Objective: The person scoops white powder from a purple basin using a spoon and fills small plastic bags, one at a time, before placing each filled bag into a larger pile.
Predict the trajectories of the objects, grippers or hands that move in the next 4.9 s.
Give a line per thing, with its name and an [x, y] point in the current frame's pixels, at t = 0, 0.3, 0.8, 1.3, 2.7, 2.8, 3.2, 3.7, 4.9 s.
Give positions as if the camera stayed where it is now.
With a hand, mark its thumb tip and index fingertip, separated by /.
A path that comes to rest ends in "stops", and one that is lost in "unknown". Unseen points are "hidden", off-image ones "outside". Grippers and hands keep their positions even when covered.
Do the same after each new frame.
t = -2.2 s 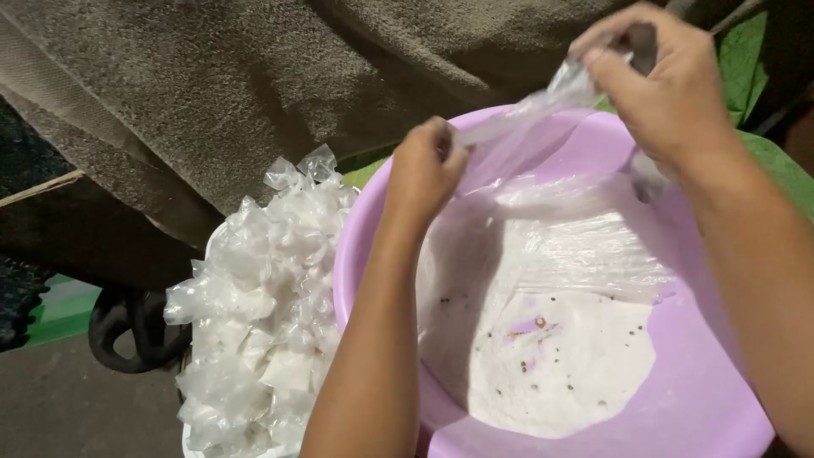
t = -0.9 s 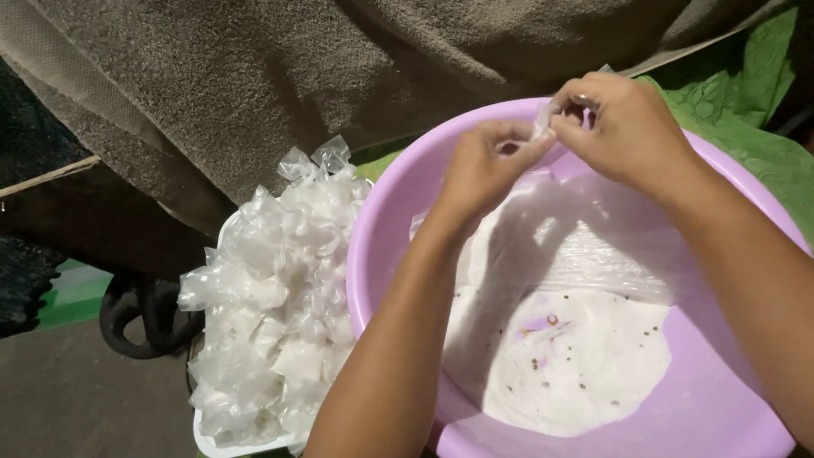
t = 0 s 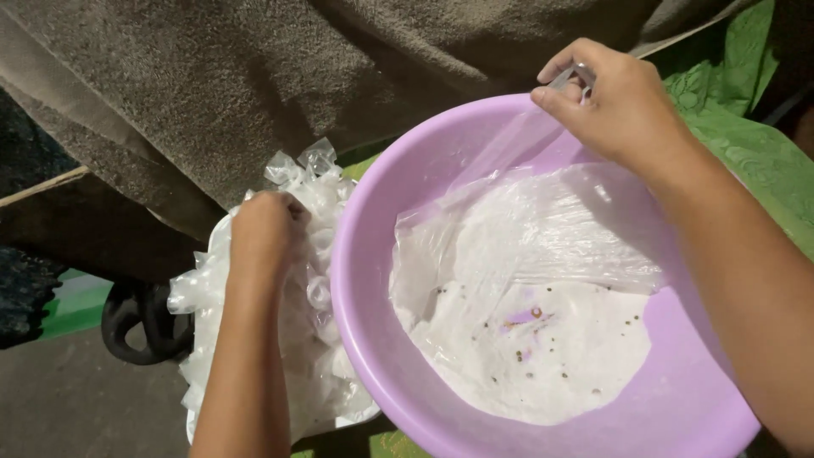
metal spoon: [579, 79] [609, 102] [637, 47] [602, 139] [587, 278] [574, 302] [582, 219] [640, 132] [668, 87]
small clear plastic bag: [502, 150] [502, 150] [519, 128] [511, 112] [435, 85] [446, 96] [458, 208] [462, 218] [463, 201]
left hand: [289, 228]/[296, 232] [347, 150]/[344, 142] [475, 183]/[458, 181] [516, 126]/[483, 69] [430, 76]/[426, 114] [444, 86]/[421, 131] [483, 172]/[471, 195] [484, 155]/[484, 190] [466, 123]/[478, 163]
right hand: [538, 95]/[547, 86] [555, 80]/[559, 68] [593, 56]/[600, 43] [538, 108]/[539, 108] [585, 249]/[584, 258] [569, 274]/[576, 286] [618, 180]/[606, 192] [705, 71]/[693, 94] [749, 22]/[730, 43]

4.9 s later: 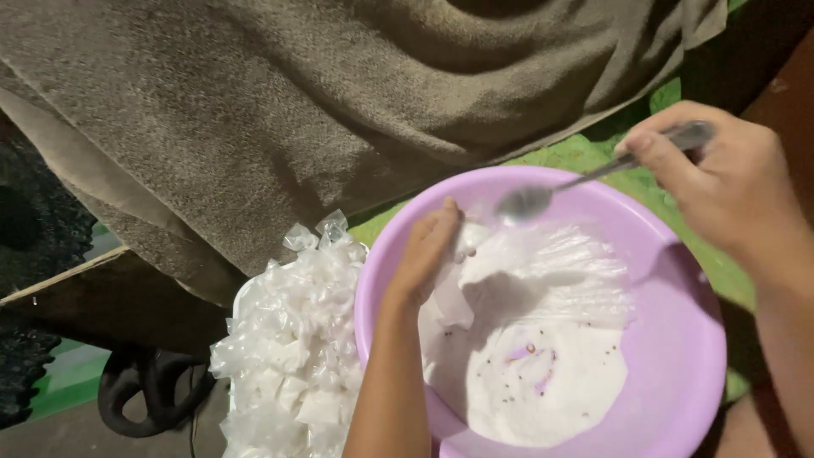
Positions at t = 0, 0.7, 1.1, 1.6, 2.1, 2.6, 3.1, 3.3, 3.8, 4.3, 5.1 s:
metal spoon: [595, 173] [555, 294] [590, 152] [535, 139] [560, 167] [580, 188] [547, 239] [537, 233] [516, 208] [532, 184] [590, 202]
small clear plastic bag: [458, 261] [451, 257] [450, 255] [454, 258] [467, 241] [494, 188] [473, 243] [472, 225] [484, 214] [332, 233] hidden
left hand: [453, 198]/[465, 227] [436, 197]/[451, 200] [432, 192]/[461, 203] [434, 192]/[462, 216] [453, 202]/[461, 210] [464, 239]/[451, 231] [478, 226]/[476, 219] [465, 226]/[462, 213] [490, 217]/[482, 214] [339, 222]/[319, 212] [519, 265]/[495, 250]
right hand: [637, 134]/[630, 145] [567, 249]/[569, 268] [630, 93]/[625, 115] [547, 94]/[559, 105] [480, 192]/[477, 188] [534, 148]/[531, 132] [498, 214]/[495, 210] [489, 204]/[498, 192] [493, 214]/[498, 208] [503, 196]/[505, 174] [562, 141]/[556, 134]

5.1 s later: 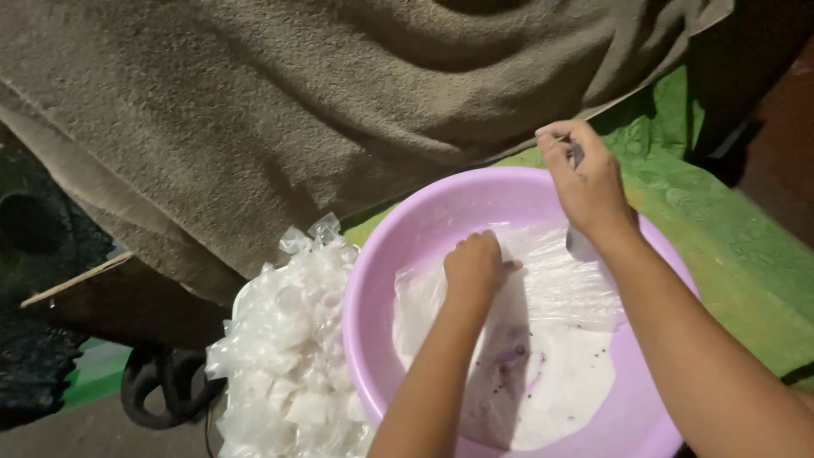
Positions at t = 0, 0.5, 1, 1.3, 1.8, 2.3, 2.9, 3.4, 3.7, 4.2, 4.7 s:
metal spoon: [576, 204] [545, 235] [488, 292] [477, 308] [566, 170] [549, 171] [597, 167] [533, 182] [584, 191] [552, 228] [530, 207]
small clear plastic bag: hidden [478, 254] [423, 223] [442, 226] [449, 236] [457, 241] [446, 231] [484, 197] [491, 184] [488, 226] [494, 193]
left hand: [514, 266]/[489, 250] [484, 227]/[478, 226] [401, 166]/[408, 173] [443, 195]/[441, 195] [444, 199]/[441, 223] [454, 200]/[461, 221] [441, 180]/[448, 195] [512, 256]/[506, 236] [458, 213]/[449, 207] [492, 223]/[490, 207] [498, 200]/[490, 192]
right hand: [546, 142]/[541, 135] [530, 182]/[509, 197] [482, 256]/[499, 277] [461, 267]/[481, 288] [610, 119]/[592, 142] [591, 127]/[570, 147] [657, 115]/[617, 137] [496, 178]/[501, 177] [534, 171]/[540, 164] [494, 200]/[496, 190] [499, 201]/[500, 194]

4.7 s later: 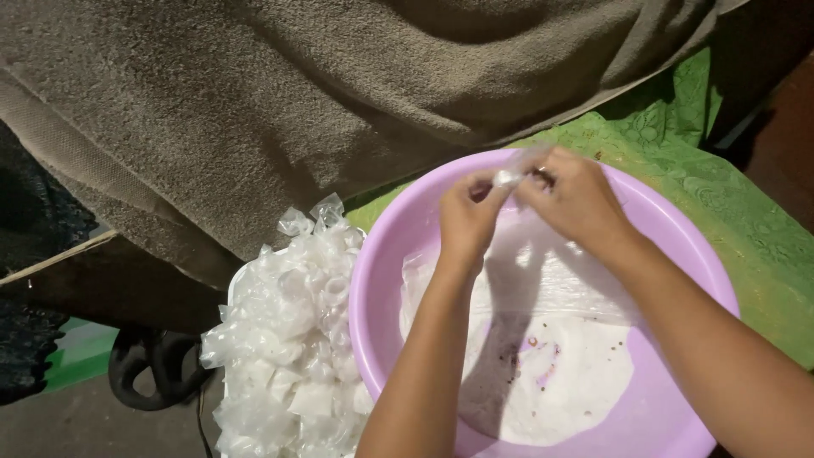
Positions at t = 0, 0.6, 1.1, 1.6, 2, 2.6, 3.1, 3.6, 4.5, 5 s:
metal spoon: [549, 191] [548, 172] [564, 154] [622, 171] [568, 217] [505, 279] [490, 312] [587, 175] [625, 122] [561, 169]
small clear plastic bag: [511, 176] [413, 191] hidden hidden hidden hidden hidden hidden hidden hidden
small clear plastic bag: hidden hidden hidden [526, 187] [444, 176] [433, 188] [434, 186] [457, 214] [471, 227] [505, 198]
left hand: [515, 183]/[506, 174] [416, 168]/[408, 172] [363, 204]/[344, 198] [518, 204]/[503, 197] [419, 144]/[426, 150] [422, 150]/[418, 142] [437, 154]/[439, 152] [462, 192]/[459, 211] [479, 169]/[489, 175] [522, 228]/[518, 201]
right hand: [516, 184]/[518, 176] [516, 184]/[518, 166] [532, 159]/[533, 145] [620, 97]/[595, 107] [545, 145]/[526, 165] [501, 245]/[515, 260] [474, 293]/[493, 307] [612, 117]/[595, 146] [709, 92]/[641, 114] [516, 170]/[534, 173]

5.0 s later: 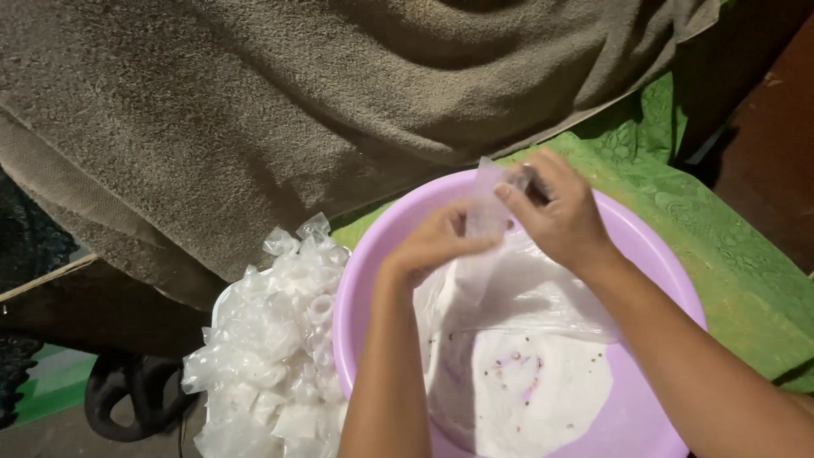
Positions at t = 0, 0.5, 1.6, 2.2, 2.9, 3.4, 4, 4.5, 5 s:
metal spoon: [534, 188] [541, 212] [534, 197] [545, 173] [573, 195] [580, 191] [579, 193] [574, 178] [571, 211]
small clear plastic bag: [483, 216] [464, 203] [495, 185] [303, 243] hidden hidden hidden hidden hidden
small clear plastic bag: hidden hidden hidden hidden hidden hidden hidden [485, 214] [497, 229]
left hand: [500, 244]/[496, 218] [436, 187]/[428, 192] [494, 199]/[491, 204] [300, 230]/[294, 238] [513, 278]/[506, 250] [489, 265]/[472, 255] [473, 257]/[475, 254] [479, 219]/[485, 216] [506, 224]/[486, 193]
right hand: [492, 190]/[509, 192] [518, 221]/[522, 219] [508, 198]/[510, 198] [517, 179]/[515, 173] [540, 159]/[540, 143] [553, 156]/[548, 144] [550, 163]/[545, 153] [526, 177]/[549, 166] [515, 193]/[519, 188]

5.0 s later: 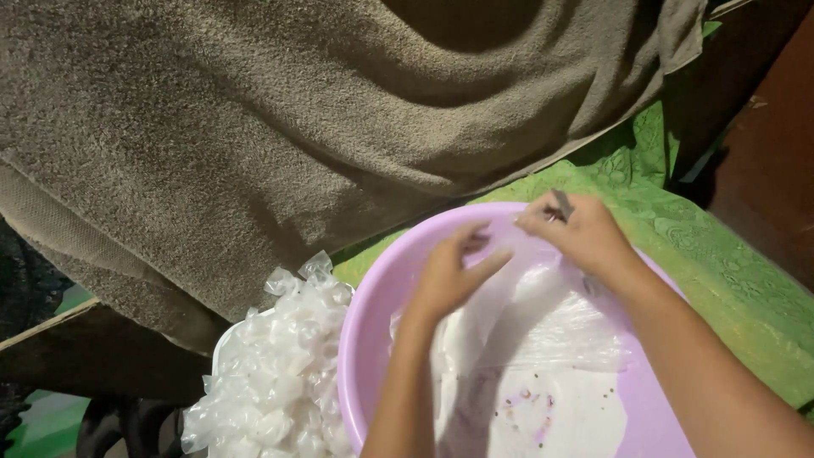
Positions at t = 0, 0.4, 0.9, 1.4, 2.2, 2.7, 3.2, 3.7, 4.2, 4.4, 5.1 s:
metal spoon: [575, 242] [541, 268] [515, 263] [543, 316] [535, 234] [560, 201] [549, 205] [567, 207] [555, 208] [548, 216] [638, 212]
small clear plastic bag: [502, 261] [445, 272] [417, 270] [418, 282] [425, 294] [447, 293] [456, 289] [465, 289] [462, 291] [461, 294] [466, 286]
stack of empty clear plastic bags: [549, 324] [549, 324] [526, 293] [530, 286] stops
left hand: [511, 257]/[489, 225] [422, 216]/[441, 220] [413, 214]/[418, 212] [420, 223]/[429, 220] [444, 236]/[437, 246] [459, 243]/[450, 272] [463, 232]/[473, 244] [467, 255]/[469, 232] [475, 263]/[479, 237] [475, 263]/[479, 244] [462, 228]/[470, 208]
right hand: [519, 224]/[522, 219] [513, 211]/[503, 241] [506, 250]/[502, 251] [501, 292]/[524, 315] [548, 188]/[532, 219] [601, 153]/[566, 186] [586, 159]/[554, 189] [591, 158]/[570, 199] [588, 163]/[560, 192] [578, 168]/[553, 200] [696, 180]/[629, 195]

